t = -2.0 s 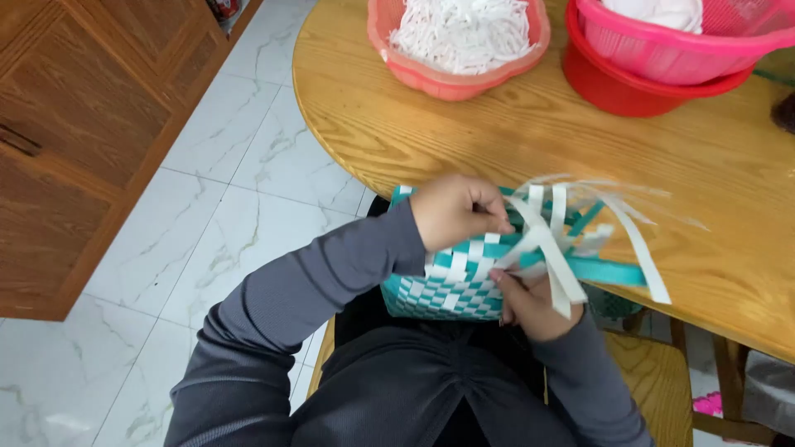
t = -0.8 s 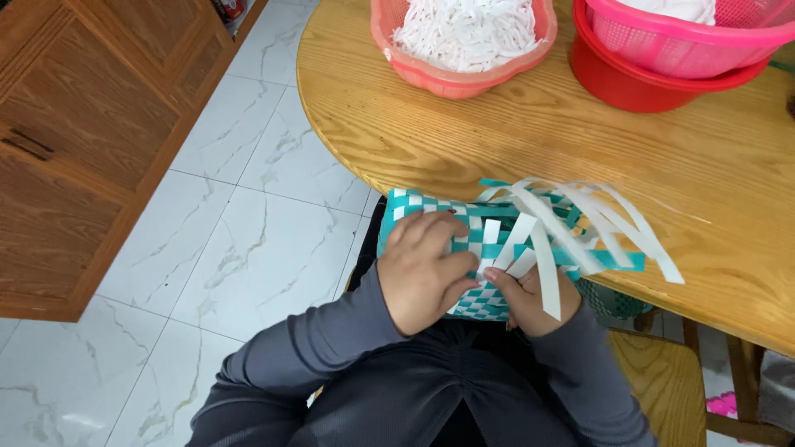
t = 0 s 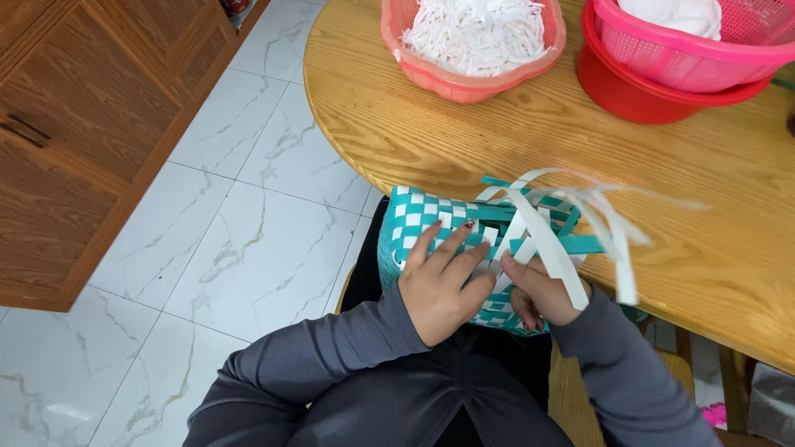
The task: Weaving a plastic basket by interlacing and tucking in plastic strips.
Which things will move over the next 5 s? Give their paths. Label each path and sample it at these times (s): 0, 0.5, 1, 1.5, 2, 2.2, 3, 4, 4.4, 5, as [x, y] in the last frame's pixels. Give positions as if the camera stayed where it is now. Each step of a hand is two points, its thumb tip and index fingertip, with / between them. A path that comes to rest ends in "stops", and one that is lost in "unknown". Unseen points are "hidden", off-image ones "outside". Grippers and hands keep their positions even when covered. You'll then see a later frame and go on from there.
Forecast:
teal and white woven plastic basket: [477, 258] [475, 252] [473, 253] [469, 251] [467, 253] [467, 254] [468, 252] [465, 253] stops
left hand: [496, 275]/[490, 275] [491, 262]/[489, 260] [493, 267]/[481, 262] [459, 264]/[457, 255] [454, 279]/[467, 256] [455, 280]/[467, 264] [450, 279]/[455, 251] [450, 257]/[457, 245] [455, 251]/[459, 241] [455, 247]/[452, 247]
right hand: [508, 260]/[505, 290] [494, 245]/[510, 287] [483, 283]/[537, 314] [480, 259]/[514, 296] [486, 278]/[512, 304] [486, 272]/[518, 307] [483, 255]/[513, 293] [485, 258]/[518, 303] [467, 268]/[488, 282] [470, 253]/[495, 290]

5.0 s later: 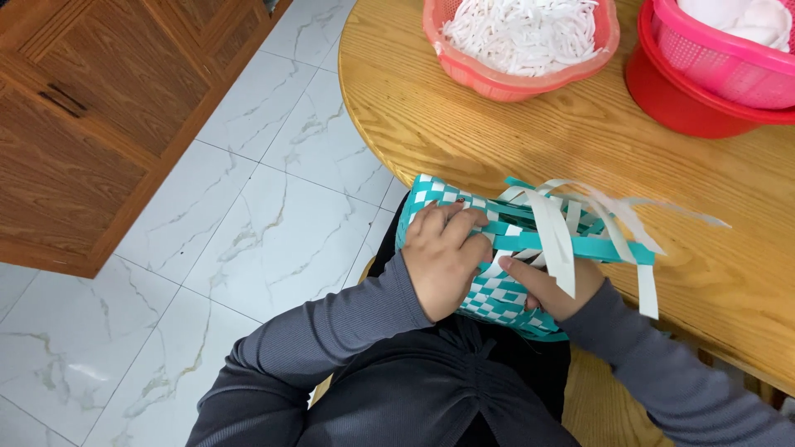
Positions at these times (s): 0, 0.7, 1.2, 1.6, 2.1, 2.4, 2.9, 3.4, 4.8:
left hand: [484, 255]/[482, 254] [492, 291]/[473, 275] [484, 286]/[478, 281] [473, 336]/[460, 306] [478, 308]/[506, 303] [497, 263]/[485, 248] [501, 256]/[492, 255] [499, 260]/[488, 256] [507, 269]/[479, 278]
right hand: [498, 261]/[522, 302] [497, 268]/[506, 264] [501, 275]/[509, 274] [502, 254]/[516, 242] [506, 246]/[517, 247] [496, 249]/[506, 260] [520, 257]/[517, 251] [526, 264]/[541, 273] [527, 288]/[522, 293]

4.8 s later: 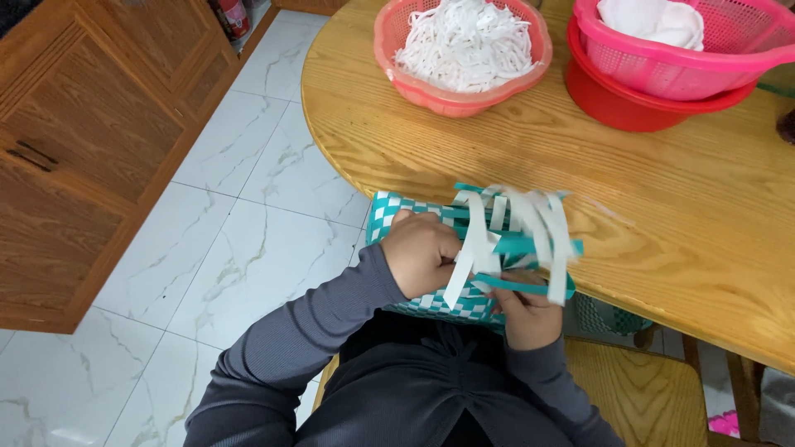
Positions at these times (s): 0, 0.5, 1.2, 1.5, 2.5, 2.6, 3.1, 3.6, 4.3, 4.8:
left hand: [474, 270]/[448, 281] [450, 252]/[434, 266] [456, 255]/[441, 264] [452, 250]/[439, 257] [453, 261]/[435, 271] [450, 258]/[436, 266] [455, 264]/[441, 273] [456, 271]/[444, 280] [453, 270]/[438, 279] [456, 278]/[445, 284]
right hand: [499, 287]/[495, 293] [516, 306]/[507, 294] [492, 265]/[489, 298] [496, 267]/[491, 303] [517, 271]/[532, 277] [511, 274]/[518, 267] [517, 264]/[510, 259] [512, 265]/[505, 279] [513, 265]/[523, 265] [520, 263]/[514, 258]

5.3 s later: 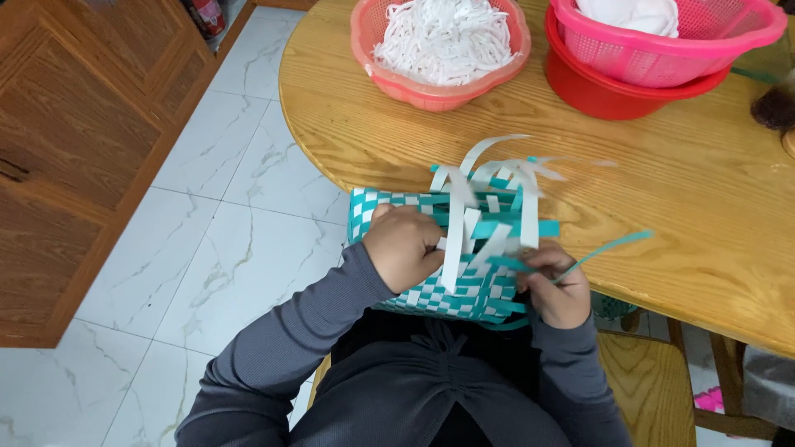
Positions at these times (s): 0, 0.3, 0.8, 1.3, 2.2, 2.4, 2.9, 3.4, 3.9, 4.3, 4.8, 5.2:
teal and white woven plastic basket: [442, 255] [447, 253] [449, 251] [449, 254] [463, 269] [465, 268] [476, 281] [472, 284] [469, 288] [467, 287] [458, 277] [459, 272]
left hand: [441, 252]/[425, 262] [439, 241]/[430, 251] [436, 226]/[432, 233] [427, 272]/[420, 247] [451, 243]/[443, 195] [453, 254]/[447, 208] [440, 291]/[434, 237] [422, 294]/[413, 272] [434, 314]/[419, 273] [431, 301]/[409, 272] [430, 297]/[406, 270] [414, 283]/[410, 259]
right hand: [525, 273]/[529, 263] [525, 262]/[530, 257] [534, 257]/[537, 258] [544, 256]/[544, 257] [562, 215]/[559, 218] [570, 230]/[565, 230] [587, 282]/[577, 254] [585, 306]/[582, 310] [593, 316]/[598, 285] [595, 315]/[599, 319] [575, 292]/[576, 293] [567, 282]/[567, 285]

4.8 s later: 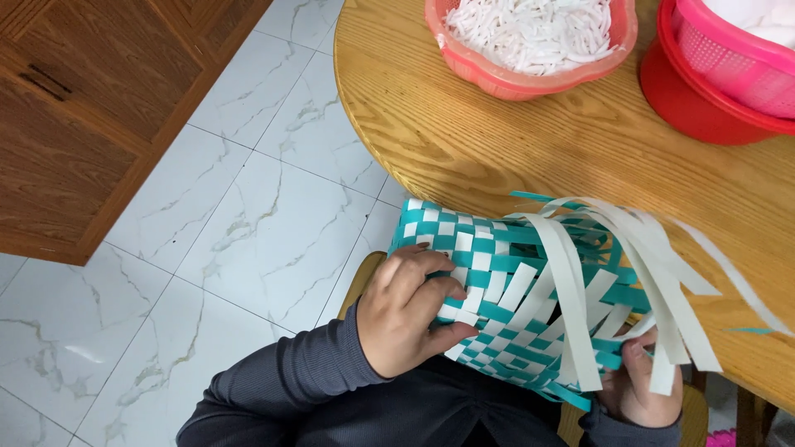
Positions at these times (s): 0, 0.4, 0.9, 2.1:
teal and white woven plastic basket: [507, 300] [510, 296] [517, 286] [518, 282]
left hand: [481, 330]/[459, 293] [464, 307]/[464, 280] [482, 338]/[466, 263] [472, 334]/[456, 338]
right hand: [635, 339]/[634, 339] [630, 329]/[628, 330] [633, 321]/[625, 316] [625, 307]/[620, 302]

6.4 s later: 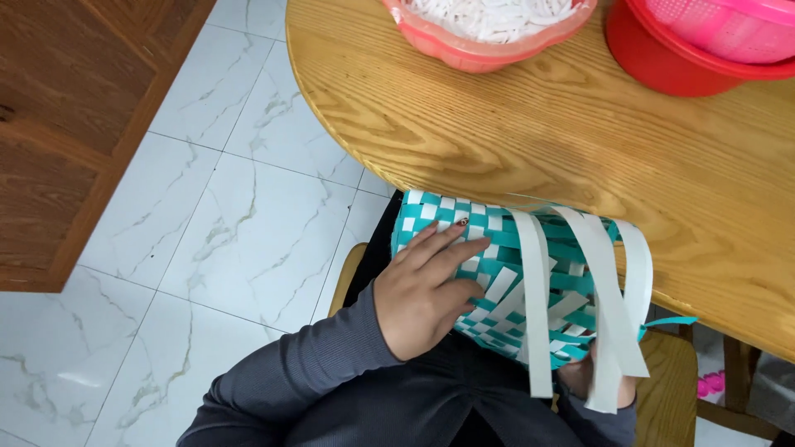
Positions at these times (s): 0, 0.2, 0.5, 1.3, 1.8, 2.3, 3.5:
teal and white woven plastic basket: [507, 281] [503, 272] [502, 270] [502, 270] [504, 276] [491, 278] [496, 258]
left hand: [475, 299]/[480, 293] [478, 289]/[474, 285] [483, 297]/[472, 283] [473, 286]/[470, 282] [482, 296]/[471, 285] [468, 281]/[467, 275] [469, 279]/[466, 280]

